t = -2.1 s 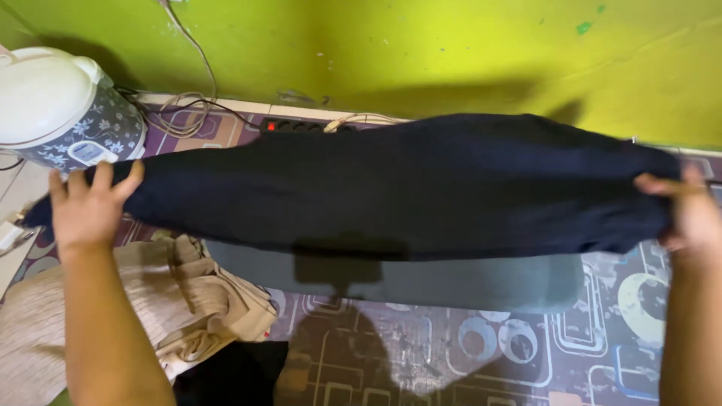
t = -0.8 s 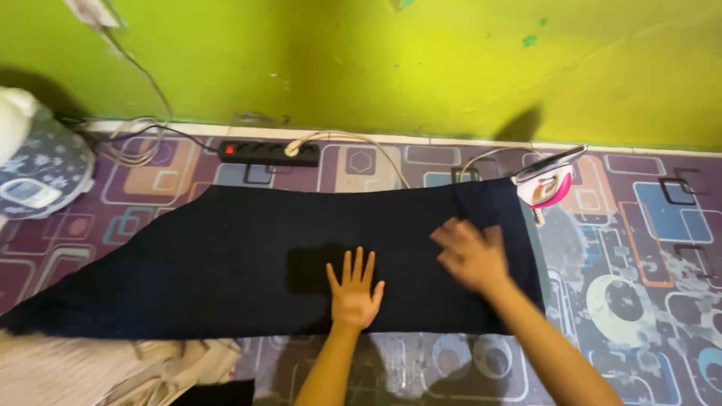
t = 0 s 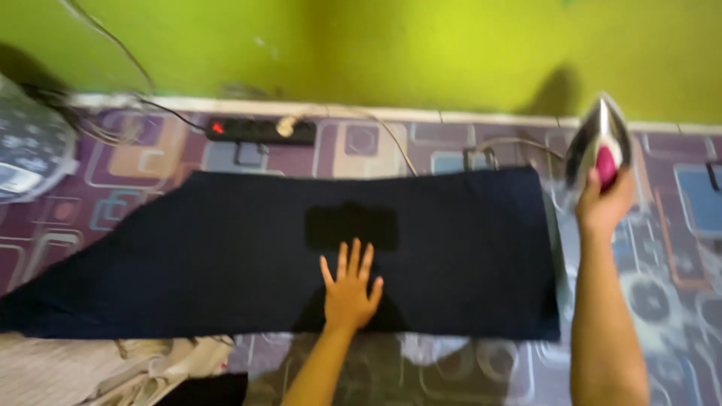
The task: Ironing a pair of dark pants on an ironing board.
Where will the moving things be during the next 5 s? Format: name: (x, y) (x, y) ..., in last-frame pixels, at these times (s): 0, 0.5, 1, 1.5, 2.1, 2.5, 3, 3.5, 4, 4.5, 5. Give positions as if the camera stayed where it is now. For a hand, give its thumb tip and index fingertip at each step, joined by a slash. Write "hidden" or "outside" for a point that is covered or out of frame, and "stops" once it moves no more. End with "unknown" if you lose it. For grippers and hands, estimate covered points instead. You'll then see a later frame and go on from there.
pink and white clothes iron: (599, 152) (498, 304) (494, 309) (490, 288) (541, 308) (538, 308) (524, 300) (542, 288) (528, 274) (532, 242) (502, 230)
left hand: (381, 279)/(369, 244) (359, 271)/(357, 249) (342, 275)/(341, 254) (345, 277)/(342, 256) (345, 278)/(343, 258) (345, 278)/(343, 259) (344, 280)/(341, 259) stops
right hand: (594, 175)/(612, 172) (469, 299)/(495, 281) (456, 296)/(485, 279) (454, 276)/(486, 268) (516, 293)/(540, 281) (507, 298)/(539, 281) (486, 287)/(522, 276) (508, 274)/(540, 263) (495, 251)/(532, 248) (495, 220)/(534, 220) (485, 195)/(519, 208)

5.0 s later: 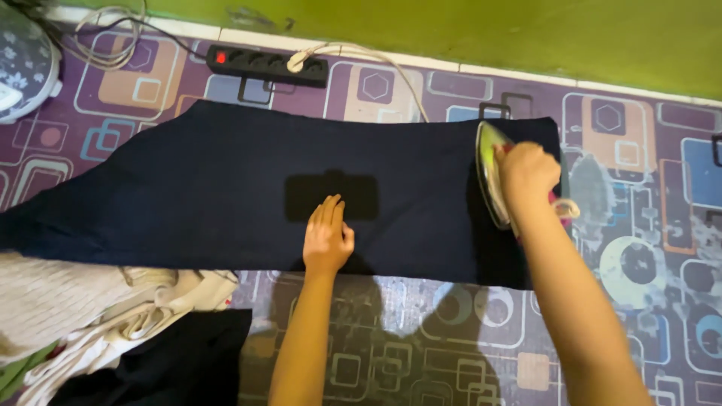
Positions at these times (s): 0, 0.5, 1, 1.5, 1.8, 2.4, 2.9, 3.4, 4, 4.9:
pink and white clothes iron: (510, 178) (543, 208) (547, 188) (532, 169) (501, 158) (494, 247) (458, 185) (468, 212) (460, 223) (538, 248)
right hand: (492, 147)/(522, 162) (542, 171)/(570, 190) (542, 153)/(575, 169) (506, 144)/(539, 145) (477, 137)/(506, 138) (465, 260)/(483, 240) (426, 176)/(453, 171) (439, 215)/(465, 203) (428, 222)/(456, 213) (510, 254)/(538, 241)

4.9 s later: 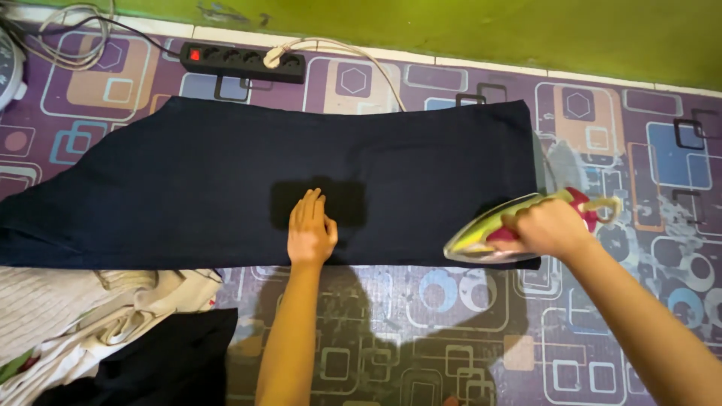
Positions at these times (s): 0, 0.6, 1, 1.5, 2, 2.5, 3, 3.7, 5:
pink and white clothes iron: (519, 230) (518, 195) (509, 174) (506, 156) (461, 150) (419, 143) (419, 137) (503, 146) (531, 156)
right hand: (492, 237)/(519, 223) (488, 179)/(520, 178) (478, 160)/(511, 157) (473, 145)/(507, 139) (427, 154)/(457, 137) (386, 140)/(417, 128) (387, 125)/(420, 119) (480, 119)/(515, 128) (520, 126)/(549, 137)

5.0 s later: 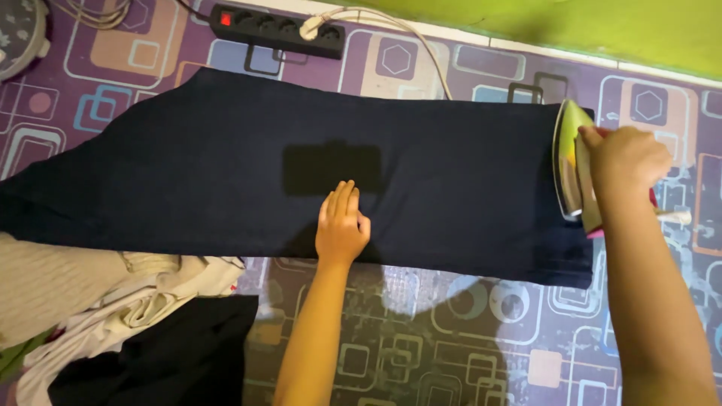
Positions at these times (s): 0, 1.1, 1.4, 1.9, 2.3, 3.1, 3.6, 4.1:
pink and white clothes iron: (589, 165) (573, 196) (566, 196) (542, 191) (527, 198) (510, 207) (502, 177) (542, 151)
right hand: (582, 131)/(613, 146) (562, 161)/(598, 185) (557, 161)/(591, 184) (532, 156)/(563, 177) (518, 165)/(551, 180) (492, 177)/(525, 187) (484, 146)/(513, 160) (530, 113)/(557, 130)

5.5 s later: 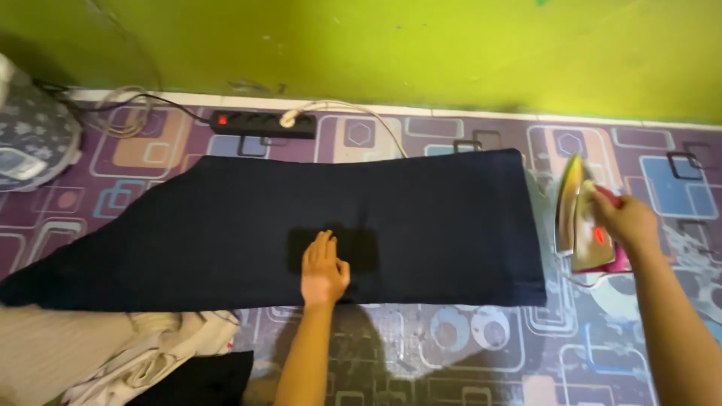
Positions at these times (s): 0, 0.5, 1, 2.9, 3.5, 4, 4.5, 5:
dark navy pants: (302, 233) (302, 233) (302, 233) (323, 237) (329, 255) (361, 243) (358, 240) (357, 248)
pink and white clothes iron: (587, 220) (612, 222) (613, 223) hidden hidden (625, 236) stops
left hand: (338, 259)/(333, 238) (340, 259)/(335, 238) (337, 258)/(333, 232) (93, 294)/(84, 265) (177, 202)/(136, 178) (157, 225)/(119, 245) (147, 228)/(137, 226) (142, 260)/(103, 278)
right hand: (588, 199)/(605, 215) (620, 228)/(630, 227) (608, 237)/(631, 237) unknown

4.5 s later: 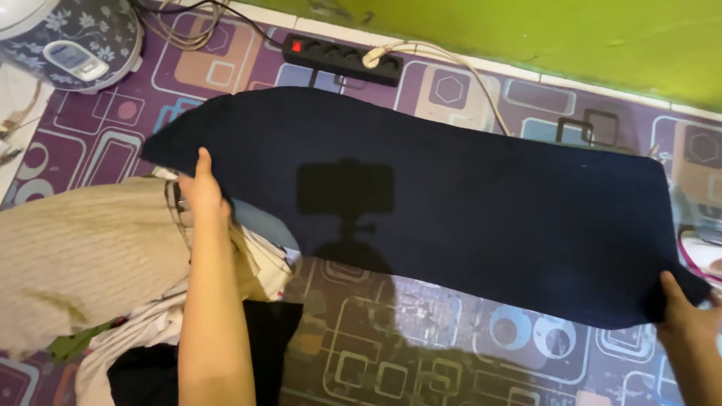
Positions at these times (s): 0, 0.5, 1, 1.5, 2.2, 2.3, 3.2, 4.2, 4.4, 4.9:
pink and white clothes iron: (705, 248) (705, 248) (705, 248) (705, 248) (705, 248) (705, 248) outside (508, 229) (506, 245) (512, 234)
left hand: (206, 148)/(196, 144) (197, 181)/(160, 192) (226, 175)/(197, 182) (306, 175)/(264, 160) (460, 216)/(460, 184) (458, 215)/(458, 183) (353, 243)/(362, 208) (350, 239)/(354, 198) stops
right hand: (664, 274)/(686, 280) (670, 285)/outside (676, 286)/(668, 292) (630, 260)/(657, 243) outside outside outside (480, 228)/(511, 220) (480, 244)/(509, 230) (498, 238)/(517, 219)

